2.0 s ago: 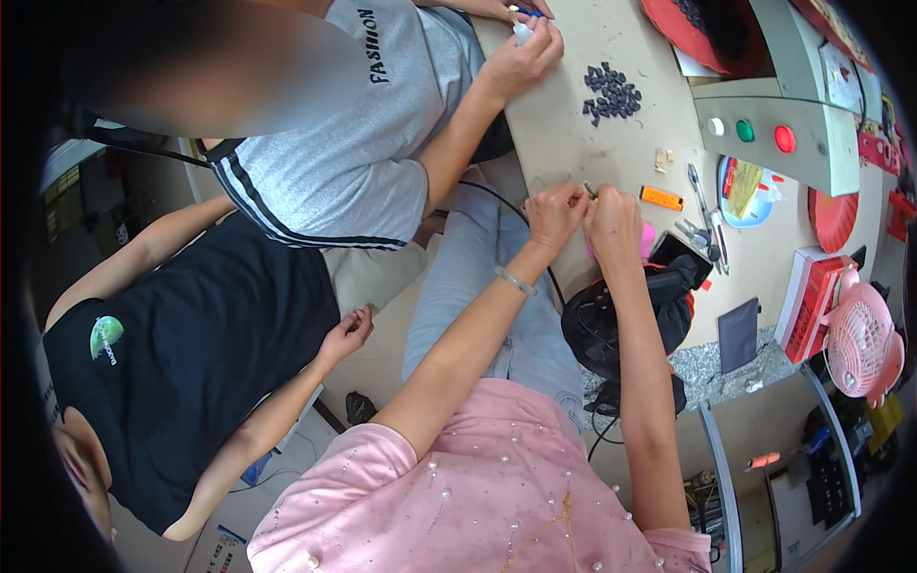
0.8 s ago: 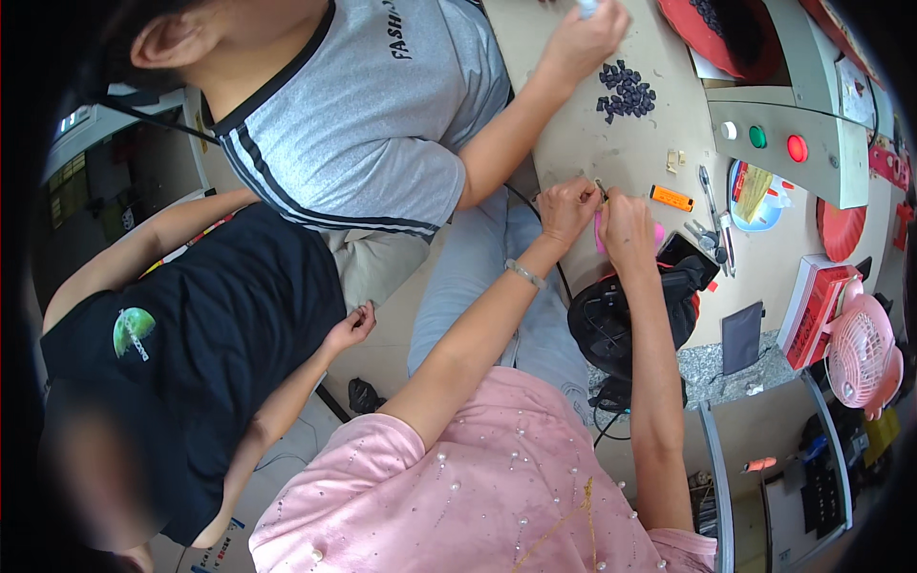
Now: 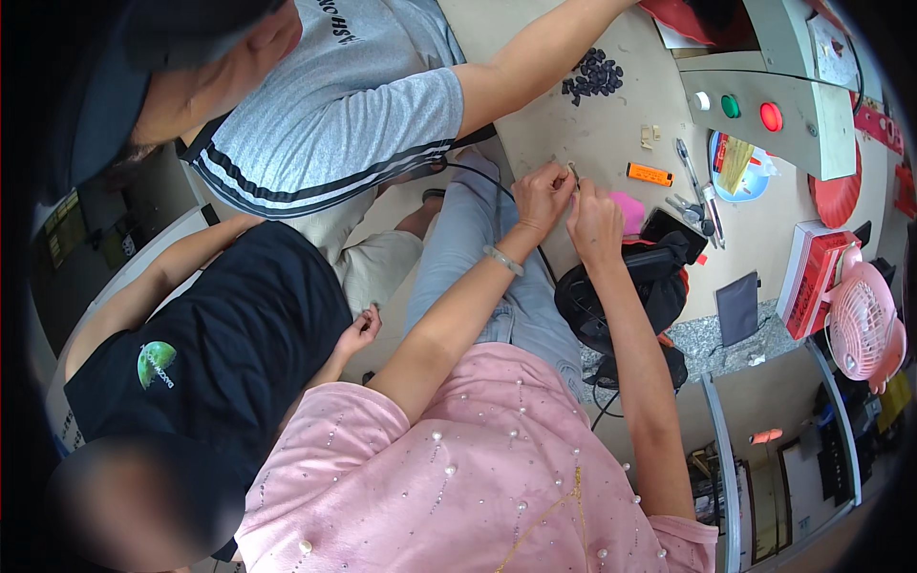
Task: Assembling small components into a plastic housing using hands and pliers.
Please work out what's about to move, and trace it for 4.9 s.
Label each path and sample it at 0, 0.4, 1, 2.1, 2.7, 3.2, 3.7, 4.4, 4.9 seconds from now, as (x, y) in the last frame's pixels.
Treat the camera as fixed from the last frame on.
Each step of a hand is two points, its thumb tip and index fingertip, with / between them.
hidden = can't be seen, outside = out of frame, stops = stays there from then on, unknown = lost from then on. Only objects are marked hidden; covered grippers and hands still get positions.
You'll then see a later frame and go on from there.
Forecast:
yellow-handled screwdriver: (577, 179) (582, 185) (574, 176) hidden hidden (617, 132) (604, 171) stops
small cream plastic housing: hidden hidden hidden hidden hidden (558, 174) (569, 222) (578, 279) (589, 278)
left hand: (571, 175)/(563, 181) (572, 174)/(562, 177) (571, 173)/(563, 177) (570, 175)/(563, 178) (571, 174)/(565, 176) (557, 183)/(548, 178) (562, 241)/(550, 239) (568, 288)/(563, 283) (580, 287)/(577, 277)
right hand: (576, 196)/(582, 190) (576, 179)/(584, 188) (574, 190)/(579, 190) (567, 190)/(573, 190) (568, 190)/(576, 190) (604, 147)/(629, 124) (603, 206)/(596, 187) (624, 250)/(615, 261) (598, 286)/(597, 256)

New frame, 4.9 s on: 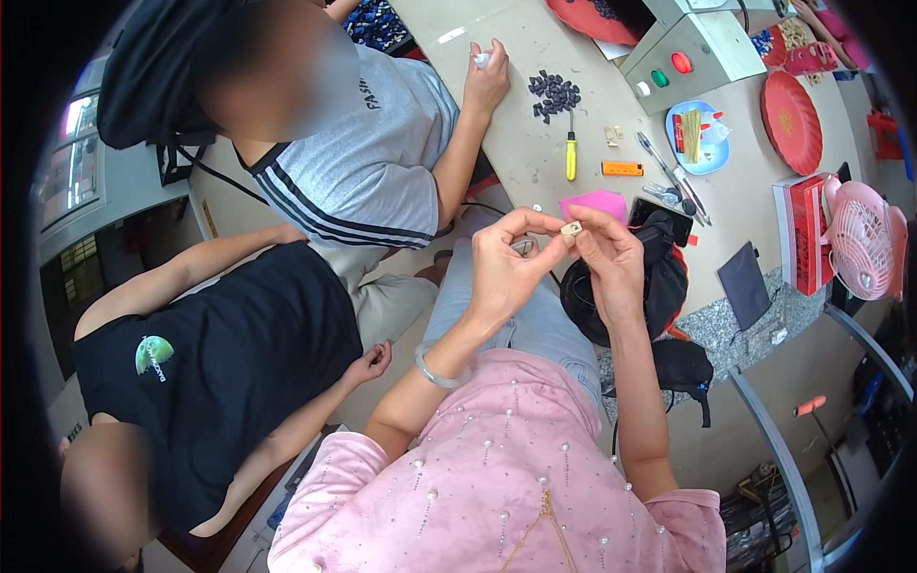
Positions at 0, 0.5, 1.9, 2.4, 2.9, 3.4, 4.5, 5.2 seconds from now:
small cream plastic housing: (572, 228) (634, 207) (592, 251) (595, 248) (571, 234) (572, 229) (577, 247) (589, 264)
flat silver metal block: (524, 246) (547, 239) (559, 223) (561, 224) (551, 213) (560, 221) (564, 238) (572, 251)
left hand: (565, 235)/(560, 228) (528, 204)/(577, 206) (546, 213)/(560, 192) (545, 216)/(560, 194) (541, 215)/(543, 185) (560, 227)/(563, 194) (559, 246)/(563, 210) (576, 266)/(571, 252)
right hand: (581, 233)/(575, 211) (639, 209)/(632, 206) (585, 259)/(581, 237) (584, 262)/(580, 237) (579, 238)/(580, 226) (581, 233)/(584, 221) (578, 249)/(578, 237) (584, 270)/(594, 255)

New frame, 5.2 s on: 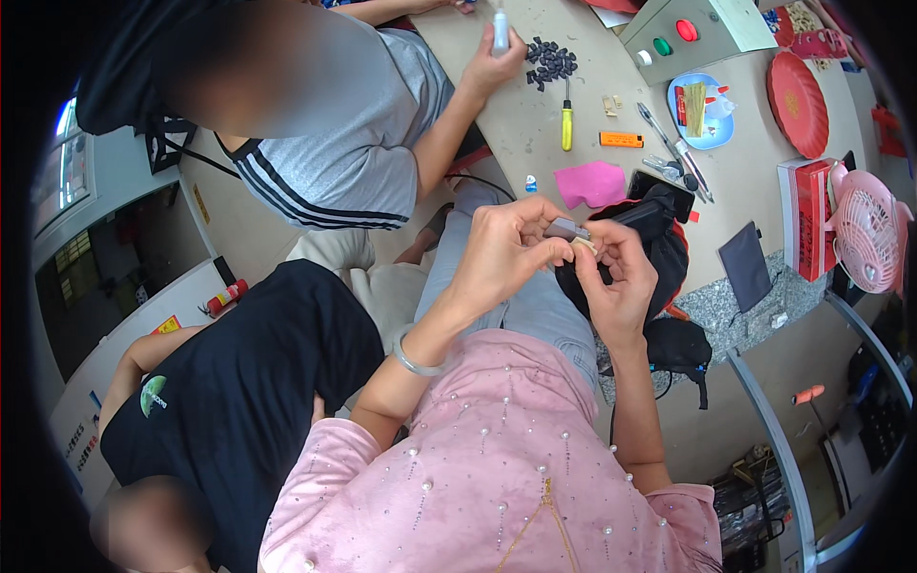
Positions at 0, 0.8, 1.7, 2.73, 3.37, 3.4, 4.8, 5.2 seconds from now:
small cream plastic housing: (585, 244) (590, 246) (584, 250) (585, 277) (591, 257) stops
flat silver metal block: (566, 229) (570, 238) (563, 251) (563, 268) (573, 255) stops
left hand: (571, 245)/(566, 230) (576, 248)/(575, 227) (566, 247)/(573, 232) (571, 268)/(577, 251) (571, 262)/(580, 243) (570, 261)/(578, 242) (573, 259)/(587, 247) (572, 244)/(569, 253)
right hand: (579, 249)/(590, 234) (596, 255)/(600, 241) (591, 257)/(597, 242) (586, 287)/(595, 280) (597, 266)/(607, 254) (597, 265)/(606, 252) (596, 262)/(592, 247) (594, 255)/(587, 246)

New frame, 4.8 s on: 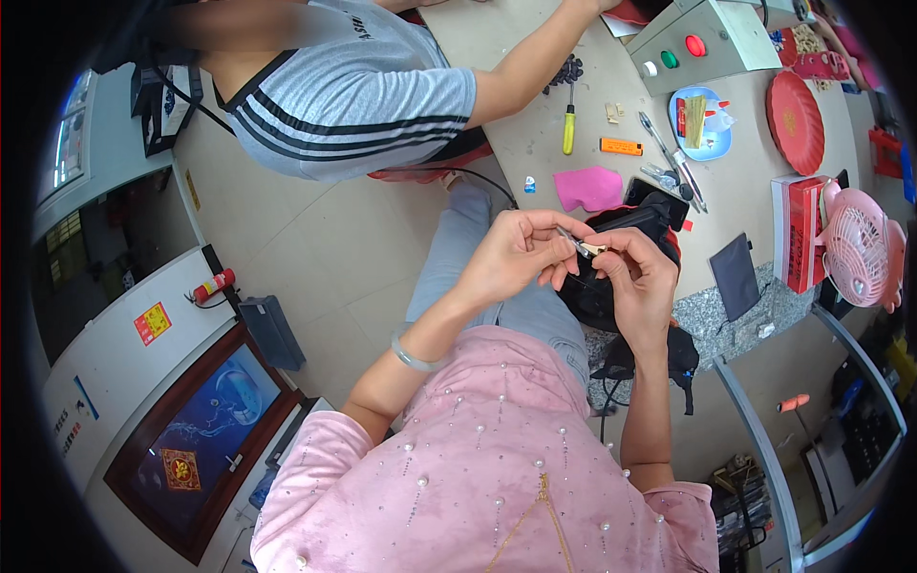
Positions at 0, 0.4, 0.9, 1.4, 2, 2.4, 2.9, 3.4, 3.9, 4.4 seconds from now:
small cream plastic housing: (595, 249) (591, 248) (591, 235) (617, 276) (633, 271) hidden hidden hidden hidden hidden
flat silver metal block: (576, 244) (577, 243) (566, 230) (592, 284) (619, 287) (654, 280) (646, 239) (634, 230) stops
left hand: (578, 251)/(591, 240) (576, 236)/(572, 246) (572, 227)/(569, 236) (608, 301)/(615, 248) (610, 303)/(605, 244) (585, 307)/(536, 197) unknown
right hand: (599, 255)/(596, 240) (597, 248)/(591, 239) (578, 244)/(585, 232) (606, 261)/(609, 260) (622, 277)/(624, 268) (663, 271)/(649, 268) (634, 245)/(636, 233) (622, 240)/(625, 224) stops

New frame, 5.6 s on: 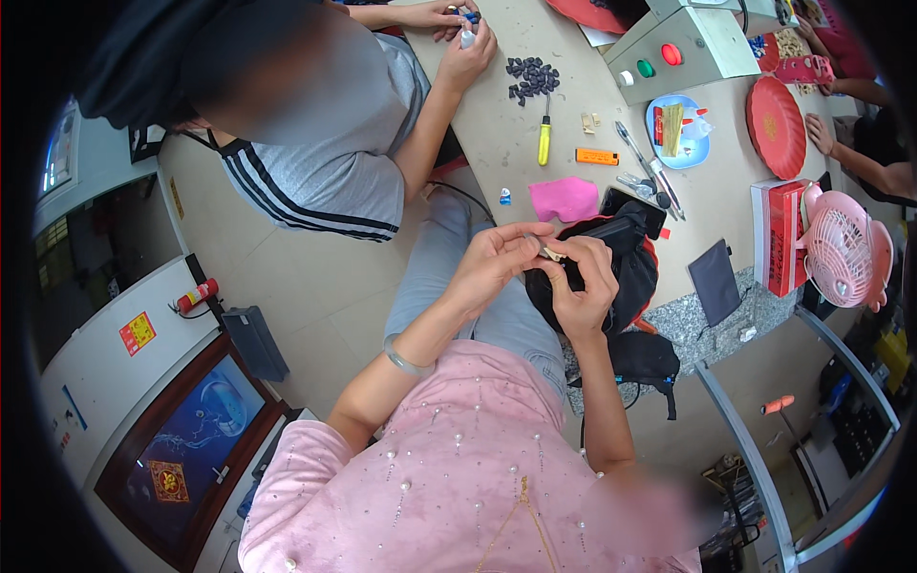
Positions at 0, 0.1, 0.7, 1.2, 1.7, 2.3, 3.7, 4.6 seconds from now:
small cream plastic housing: (552, 254) (549, 253) (542, 248) (562, 245) (562, 240) hidden (640, 98) (640, 98)
flat silver metal block: (539, 248) (535, 246) (530, 246) (530, 244) (537, 237) (534, 194) (588, 122) (588, 122)
left hand: (539, 245)/(553, 231) (535, 241)/(550, 229) (529, 233)/(548, 227) (530, 237)/(549, 223) (534, 235)/(550, 214) (545, 206)/(552, 192) (405, 258)/(409, 252) (411, 257)/(420, 252)
right hand: (549, 258)/(557, 247) (549, 258)/(555, 244) (551, 250)/(552, 242) (574, 240)/(566, 238) (575, 240)/(562, 238) (625, 146)/(612, 145) (616, 312)/(612, 309) (649, 367)/(635, 382)

